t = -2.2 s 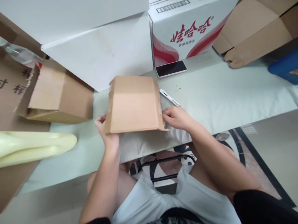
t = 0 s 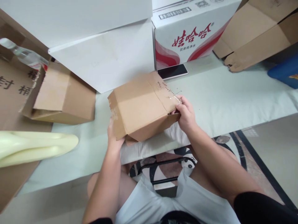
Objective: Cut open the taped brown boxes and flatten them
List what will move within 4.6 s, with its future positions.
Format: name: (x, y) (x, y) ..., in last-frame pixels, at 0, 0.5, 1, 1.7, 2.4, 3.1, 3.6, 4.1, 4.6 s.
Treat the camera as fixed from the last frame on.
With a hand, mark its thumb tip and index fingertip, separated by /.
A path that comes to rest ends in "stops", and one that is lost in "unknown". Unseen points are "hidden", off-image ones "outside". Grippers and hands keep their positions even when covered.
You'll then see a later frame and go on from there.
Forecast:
small taped brown cardboard box: (143, 107) (143, 107) (142, 107) (143, 104) (148, 95) stops
left hand: (125, 120)/(120, 117) (129, 120)/(125, 118) (122, 119)/(118, 117) (126, 124)/(123, 123) (128, 122)/(127, 118) (129, 122)/(128, 118) stops
right hand: (175, 104)/(173, 103) (176, 104)/(174, 103) (175, 103)/(173, 103) (178, 100)/(177, 102) (177, 100)/(177, 98) (175, 102)/(176, 104) stops

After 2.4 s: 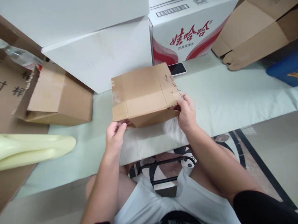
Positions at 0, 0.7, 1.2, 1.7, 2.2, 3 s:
right hand: (176, 100)/(175, 98) (174, 102)/(175, 104) stops

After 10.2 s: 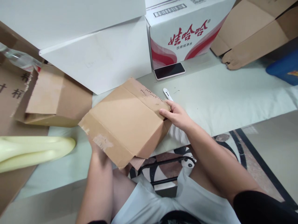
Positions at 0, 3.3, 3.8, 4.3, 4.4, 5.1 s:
small taped brown cardboard box: (126, 124) (146, 156) (131, 127) (137, 113) (136, 107) (137, 103)
right hand: (157, 110)/(155, 106) (158, 117)/(159, 117) (181, 101)/(166, 113) (179, 93)/(179, 99) (179, 92)/(177, 98) (172, 97)/(174, 103)

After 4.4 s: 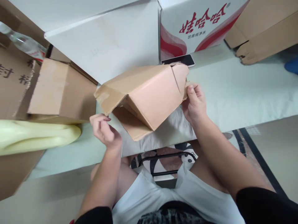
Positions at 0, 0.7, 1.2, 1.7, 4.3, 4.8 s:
small taped brown cardboard box: (142, 98) (143, 94) (142, 98) (136, 102) (269, 13) outside
flattened brown cardboard stack: (264, 32) (264, 32) (264, 32) (264, 32) (283, 33) outside
left hand: (101, 120)/(109, 124) (134, 119)/(126, 113) (127, 114)/(122, 114) (121, 110)/(117, 109) (140, 115)/(134, 126) (139, 113)/(134, 125)
right hand: (188, 84)/(185, 91) (181, 89)/(181, 96) (170, 103)/(173, 93) (166, 111)/(161, 102) (264, 40)/(265, 32) (269, 20)/outside

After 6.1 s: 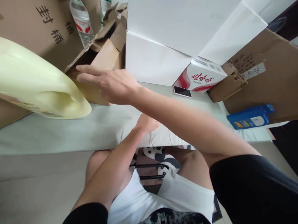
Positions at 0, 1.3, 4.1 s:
brown cardboard box with torn seam: (99, 75) (149, 121) (148, 113)
left hand: (159, 121)/(157, 119) (156, 104)/(153, 89) (154, 110)/(156, 101)
right hand: (102, 84)/(73, 80) (190, 127)/(184, 115) (181, 113)/(179, 110)

